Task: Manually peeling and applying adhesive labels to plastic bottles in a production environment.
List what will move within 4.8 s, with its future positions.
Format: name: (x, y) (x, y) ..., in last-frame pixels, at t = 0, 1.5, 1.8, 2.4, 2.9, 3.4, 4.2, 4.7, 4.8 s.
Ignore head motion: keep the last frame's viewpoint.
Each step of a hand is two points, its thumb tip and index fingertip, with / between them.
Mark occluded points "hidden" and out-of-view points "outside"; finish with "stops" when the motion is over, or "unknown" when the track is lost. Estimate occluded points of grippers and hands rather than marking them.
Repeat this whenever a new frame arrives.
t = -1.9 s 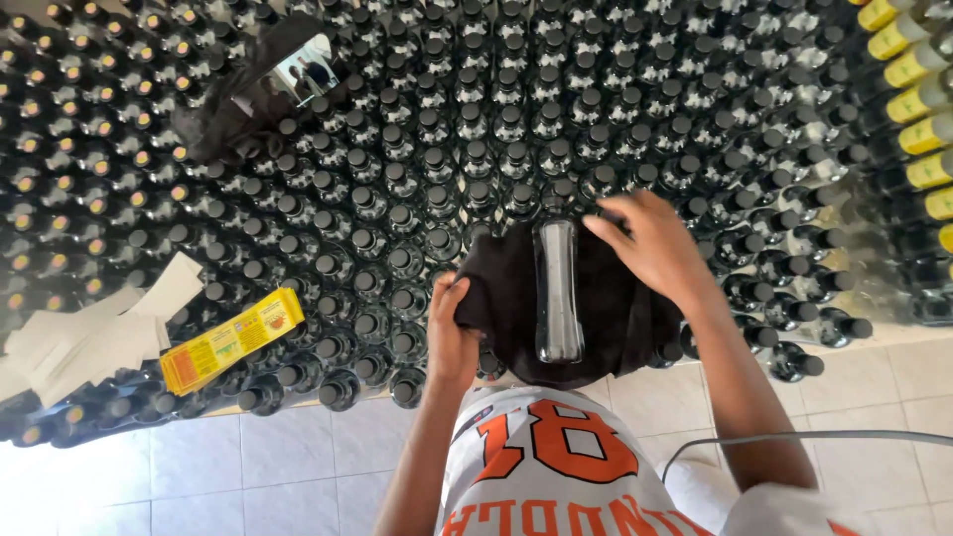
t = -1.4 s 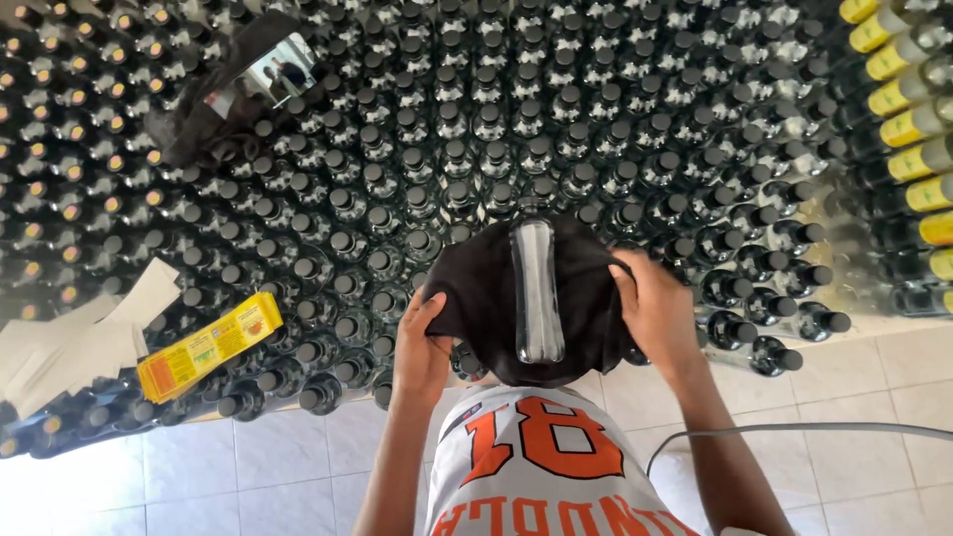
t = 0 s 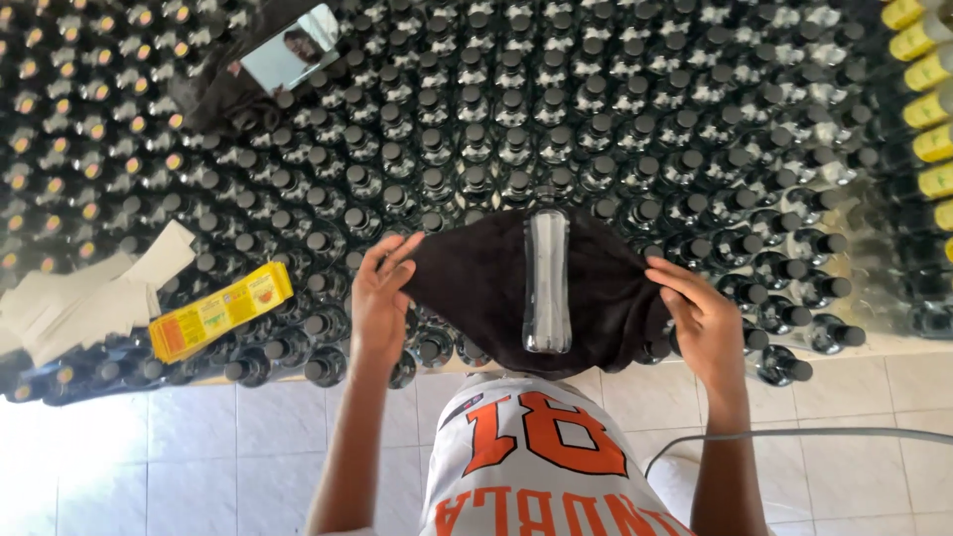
black cloth: (521, 293) (515, 289) (514, 288) (519, 280) (528, 283) (501, 275) (505, 270) (504, 268) (517, 267)
left hand: (410, 265)/(403, 244) (430, 267)/(438, 274) (325, 154)/(317, 165) (327, 212)/(318, 213) (365, 215)/(362, 208) (418, 274)/(412, 252) (430, 274)/(416, 247) (469, 273)/(469, 273) (507, 289)/(505, 285)
right hand: (664, 287)/(648, 268) (631, 284)/(636, 271) (580, 282)/(582, 275) (585, 282)/(592, 281) (615, 287)/(623, 286) (564, 309)/(574, 296) (541, 296)/(545, 283) (539, 267)/(546, 254) (553, 264)/(556, 239)

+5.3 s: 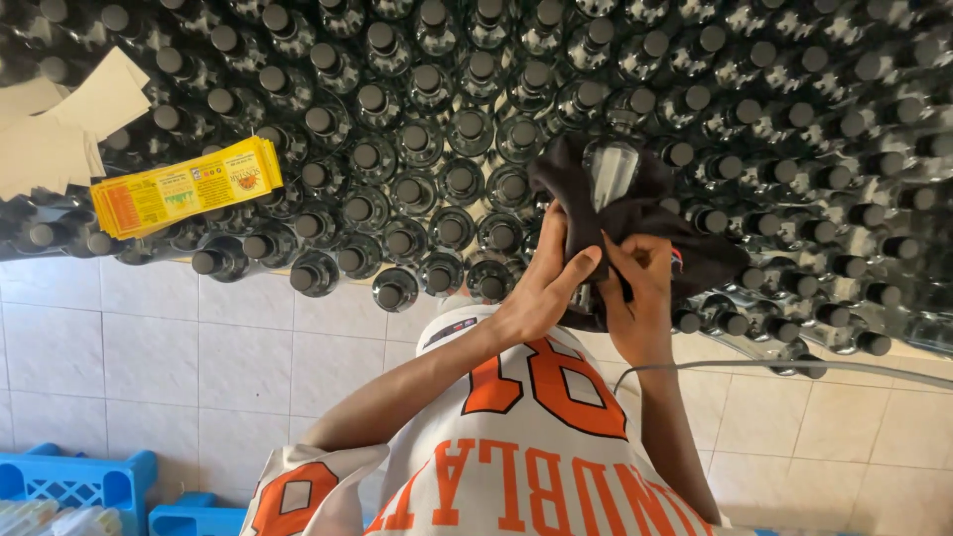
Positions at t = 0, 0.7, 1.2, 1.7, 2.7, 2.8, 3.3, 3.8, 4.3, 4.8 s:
black cloth: (625, 220) (624, 233) (640, 232) (663, 254) (614, 240) (616, 243) (612, 238) (606, 241) (616, 247) (651, 234)
yellow adhesive label: hidden hidden hidden hidden hidden hidden (174, 187) (179, 190) (234, 209) (712, 295)
left hand: (593, 252)/(598, 218) (635, 269)/(623, 207) (580, 205)/(569, 176) (593, 273)/(590, 236) (430, 226)/(415, 188) (431, 222)/(404, 177) (251, 209)/(215, 166) (243, 189)/(236, 178) (232, 212)/(220, 211) (645, 274)/(643, 260)
right hand: (605, 265)/(599, 235) (637, 205)/(646, 170) (579, 294)/(571, 255) (592, 240)/(611, 176) (764, 259)/(765, 246) (775, 267)/(780, 247) (776, 272)/(789, 261) (766, 272)/(775, 258) (798, 267)/(805, 256) (649, 290)/(703, 251)

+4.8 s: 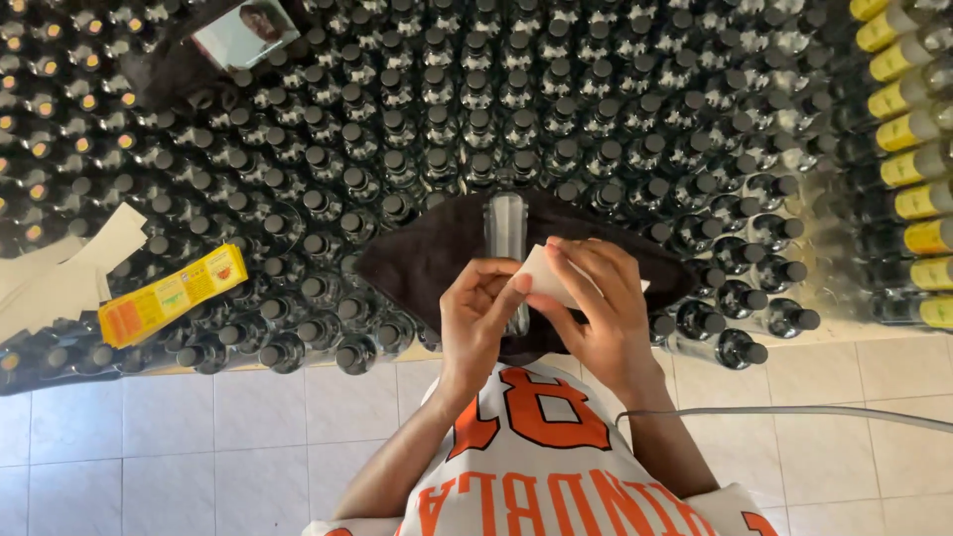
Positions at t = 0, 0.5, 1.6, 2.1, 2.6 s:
yellow adhesive label: (563, 278) (593, 304) (582, 324) (585, 307) (553, 295)
white label backing strip: hidden hidden (564, 333) (492, 311) (427, 290)
left hand: (523, 279)/(523, 270) (558, 293)/(559, 281) (575, 313)/(552, 266) (564, 345)/(580, 295) (365, 283)/(404, 262)
right hand: (527, 291)/(547, 247) (561, 299)/(566, 277) (631, 315)/(636, 306) (546, 338)/(549, 325) (625, 320)/(631, 318)

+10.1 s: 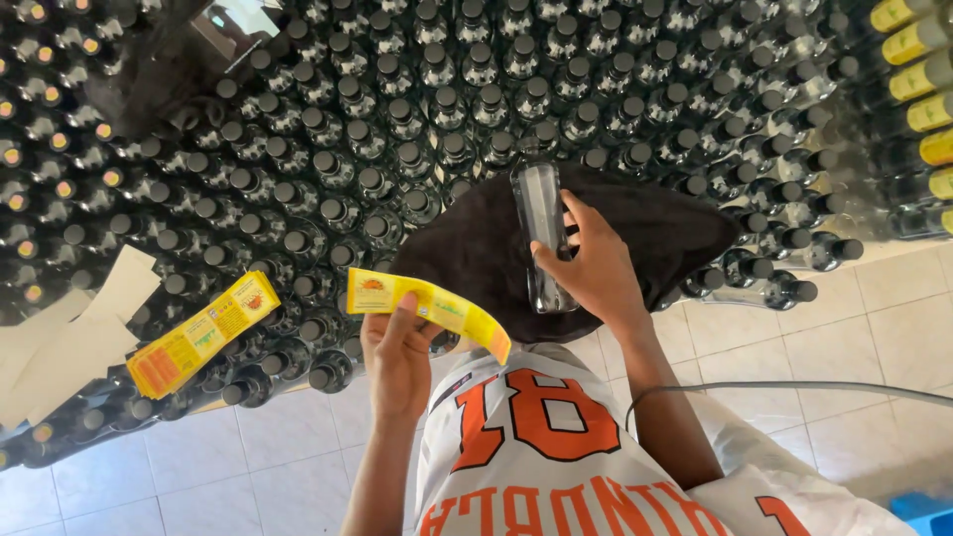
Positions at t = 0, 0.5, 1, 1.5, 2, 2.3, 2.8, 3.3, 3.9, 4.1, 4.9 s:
yellow adhesive label: (432, 302) (502, 272) (558, 271) (556, 232) (551, 219) stops
left hand: (407, 298)/(400, 281) (471, 278)/(463, 260) (527, 279)/(517, 266) (530, 231)/(509, 215) (527, 218)/(510, 202) (529, 218)/(513, 203) (529, 218)/(512, 204) (527, 218)/(509, 200) (527, 217)/(508, 199) (527, 218)/(508, 200) (533, 217)/(518, 202)
right hand: (536, 244)/(567, 194) (548, 260)/(574, 197) (583, 274)/(591, 263) (575, 227)/(582, 230) (571, 211)/(577, 216) (574, 211)/(580, 215) (574, 211)/(579, 213) (574, 212)/(578, 213) (572, 213)/(576, 212) (572, 214)/(576, 212) (562, 219)/(570, 212)

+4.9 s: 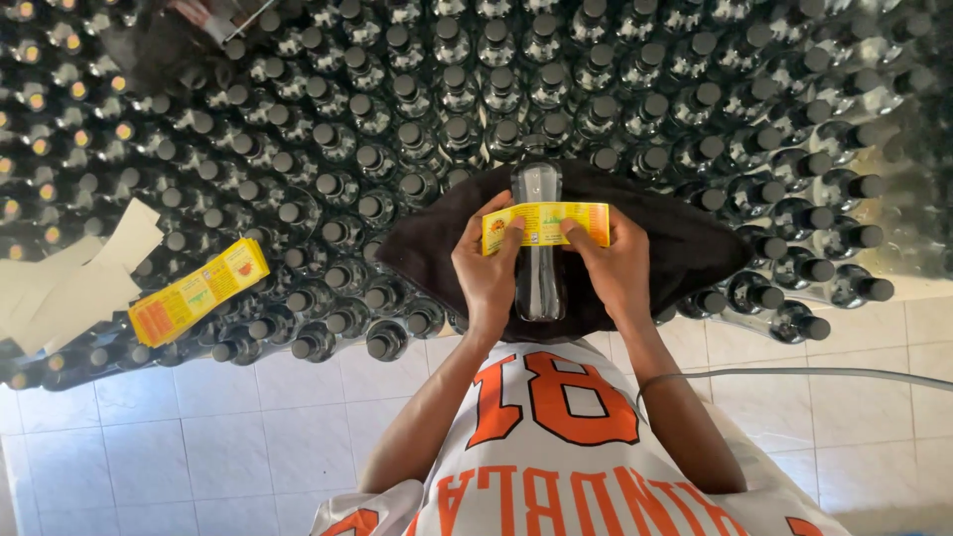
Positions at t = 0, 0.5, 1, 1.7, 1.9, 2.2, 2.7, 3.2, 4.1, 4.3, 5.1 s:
clear plastic bottle with black cap: (538, 232) (580, 234) (636, 234) (600, 238) (588, 248) (582, 244) (581, 250) (572, 259) (551, 257) (549, 264) (580, 254)
yellow adhesive label: (545, 225) (578, 272) (625, 287) (600, 283) (594, 293) (587, 290) (594, 297) (597, 305) (564, 277) (570, 281) (586, 271)
left hand: (525, 218)/(512, 200) (540, 261)/(521, 237) (543, 256)/(493, 195) (555, 279)/(569, 230) (545, 277)/(573, 226) (544, 278)/(559, 213) (549, 270)/(559, 199) (552, 291)/(533, 191) (611, 303)/(560, 223) (581, 269)/(558, 216) (649, 293)/(604, 206)
right hand: (557, 223)/(570, 214) (574, 321)/(634, 217) (555, 313)/(581, 253) (556, 281)/(619, 234) (551, 282)/(614, 235) (549, 288)/(610, 237) (543, 303)/(603, 251) (535, 321)/(582, 262) (560, 331)/(569, 300) (559, 327)/(569, 281) (579, 311)/(629, 270)

